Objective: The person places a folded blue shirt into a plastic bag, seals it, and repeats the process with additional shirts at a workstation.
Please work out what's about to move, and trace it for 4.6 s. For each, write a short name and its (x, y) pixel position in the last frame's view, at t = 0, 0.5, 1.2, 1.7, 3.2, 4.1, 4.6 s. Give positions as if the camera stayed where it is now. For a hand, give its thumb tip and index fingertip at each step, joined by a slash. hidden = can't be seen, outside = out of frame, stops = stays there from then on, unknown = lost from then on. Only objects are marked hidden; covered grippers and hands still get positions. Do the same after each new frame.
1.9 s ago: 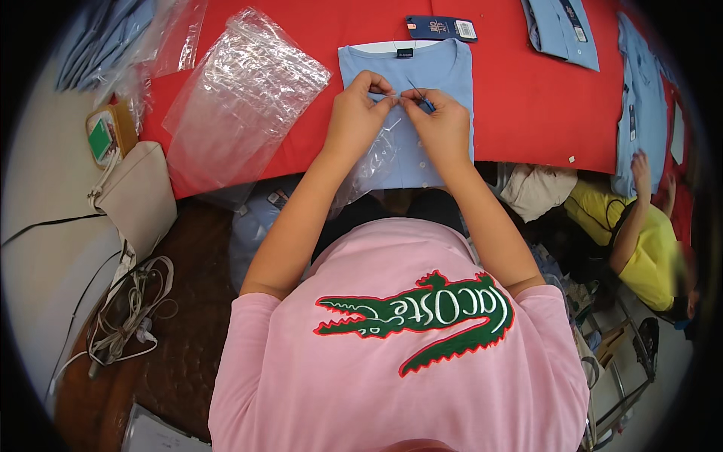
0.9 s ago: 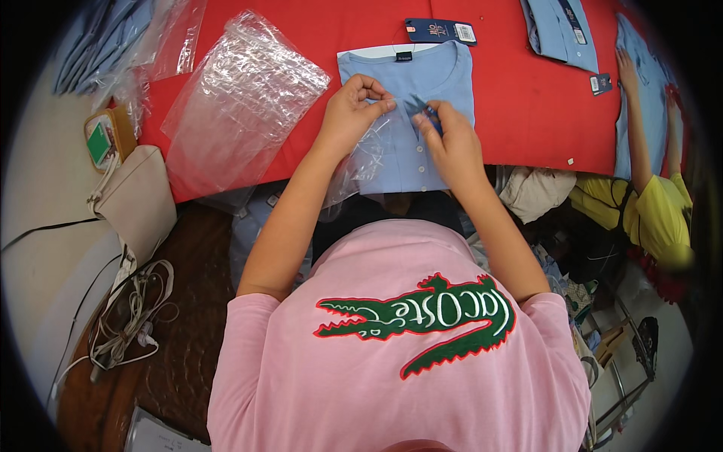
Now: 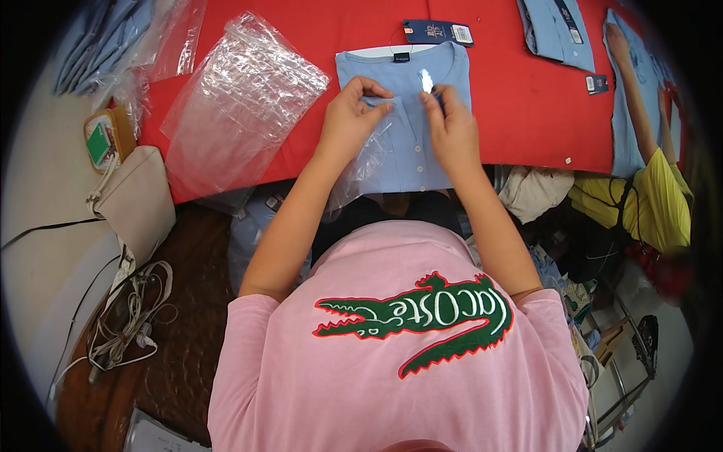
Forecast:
blue thread snips: (430, 89) (400, 84) (460, 103) (429, 114) hidden (529, 117) (529, 117)
clear plastic bag: (361, 167) (378, 181) (380, 181) (375, 170) (373, 175) (379, 210) (397, 192)
left hand: (390, 111)/(383, 95) (395, 129)/(387, 114) (402, 112)/(387, 105) (390, 112)/(382, 108) (386, 115)/(382, 108) (404, 175)/(405, 130) (409, 175)/(412, 124)
right hand: (422, 98)/(428, 94) (399, 87)/(394, 77) (452, 115)/(458, 93) (418, 123)/(423, 113) (467, 78)/(459, 83) (464, 60)/(453, 57) (465, 43)/(459, 18)

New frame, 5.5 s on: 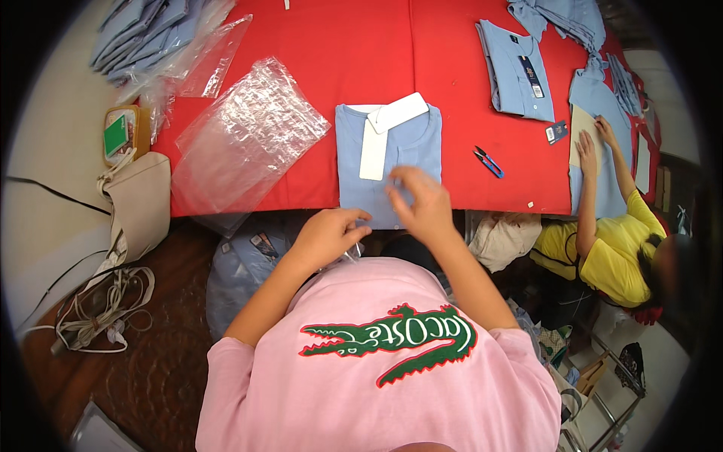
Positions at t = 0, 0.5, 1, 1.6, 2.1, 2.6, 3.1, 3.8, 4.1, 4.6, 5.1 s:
clear plastic bag: (348, 251) (355, 203) (348, 255) (403, 304) (434, 288) (427, 272) (421, 267) (437, 223) (446, 236) (391, 232) (401, 241)
navy hang tag with barcode: (399, 112) (403, 110) (376, 160) (369, 149) (382, 153) (377, 145) (380, 147) (375, 135) (375, 154) (369, 153) (402, 164)
narrow hang tag with orange squares and white back: (373, 149) (378, 144) (389, 165) (383, 150) (407, 154) (394, 141) (407, 146) (411, 134) (421, 163) (388, 178) (386, 190)
left hand: (367, 230)/(365, 218) (375, 158)/(358, 160) (371, 212)/(359, 214) (372, 162)/(360, 158) (411, 191)/(404, 174) (414, 167)/(402, 161) (399, 182)/(374, 164) (383, 150)/(358, 128) (371, 148)/(355, 138) (366, 147)/(366, 148) (396, 161)/(384, 167)
right hand: (391, 194)/(395, 175) (422, 110)/(416, 94) (393, 242)/(392, 216) (414, 302)/(421, 302) (449, 276)/(446, 272) (449, 264)/(442, 259) (443, 258)/(435, 250) (429, 145)/(433, 147) (436, 182)/(441, 178) (409, 191)/(410, 200) (403, 203)/(396, 212)

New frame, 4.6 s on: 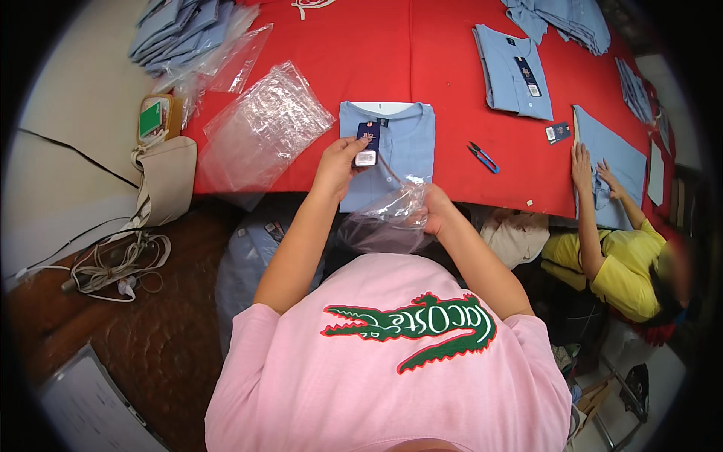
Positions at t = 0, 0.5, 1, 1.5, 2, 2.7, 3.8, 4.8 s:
clear plastic bag: (387, 219) (398, 229) (412, 218) (435, 224) (440, 237) (448, 255) (463, 255) (452, 264)
navy hang tag with barcode: (367, 144) (397, 155) (395, 162) stops
left hand: (366, 139)/(367, 141) (393, 153)/(384, 159) (389, 179)/(382, 175) (393, 158)/(385, 125) (423, 222)/(431, 226) (428, 241)/(438, 242) (449, 269)/(471, 244) (429, 238)/(435, 245)
right hand: (407, 182)/(406, 190) (401, 194)/(395, 203) (402, 176)/(405, 180) (455, 176)/(441, 193) (477, 203)/(474, 200) (527, 241)/(517, 236) (471, 253)/(465, 247) (493, 252)/(490, 244)

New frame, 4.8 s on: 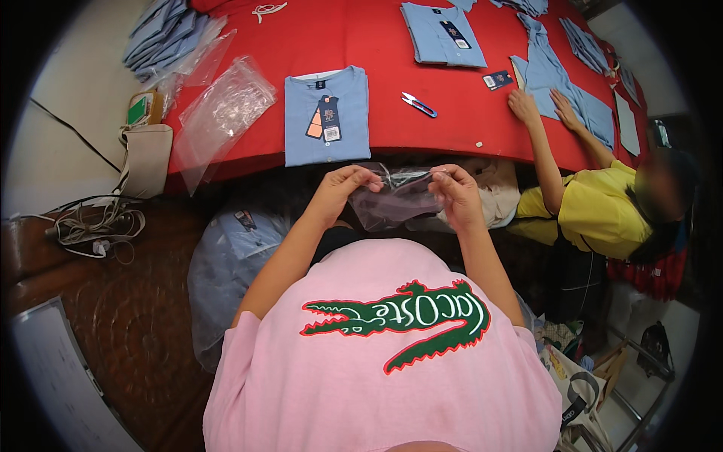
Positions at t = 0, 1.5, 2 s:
clear plastic bag: (395, 197) (333, 173) (330, 170)
left hand: (365, 171)/(375, 181) (294, 172)/(296, 172) (285, 153)/(289, 150)
right hand: (436, 178)/(433, 172) (366, 144)/(367, 135) (365, 151)/(369, 145)

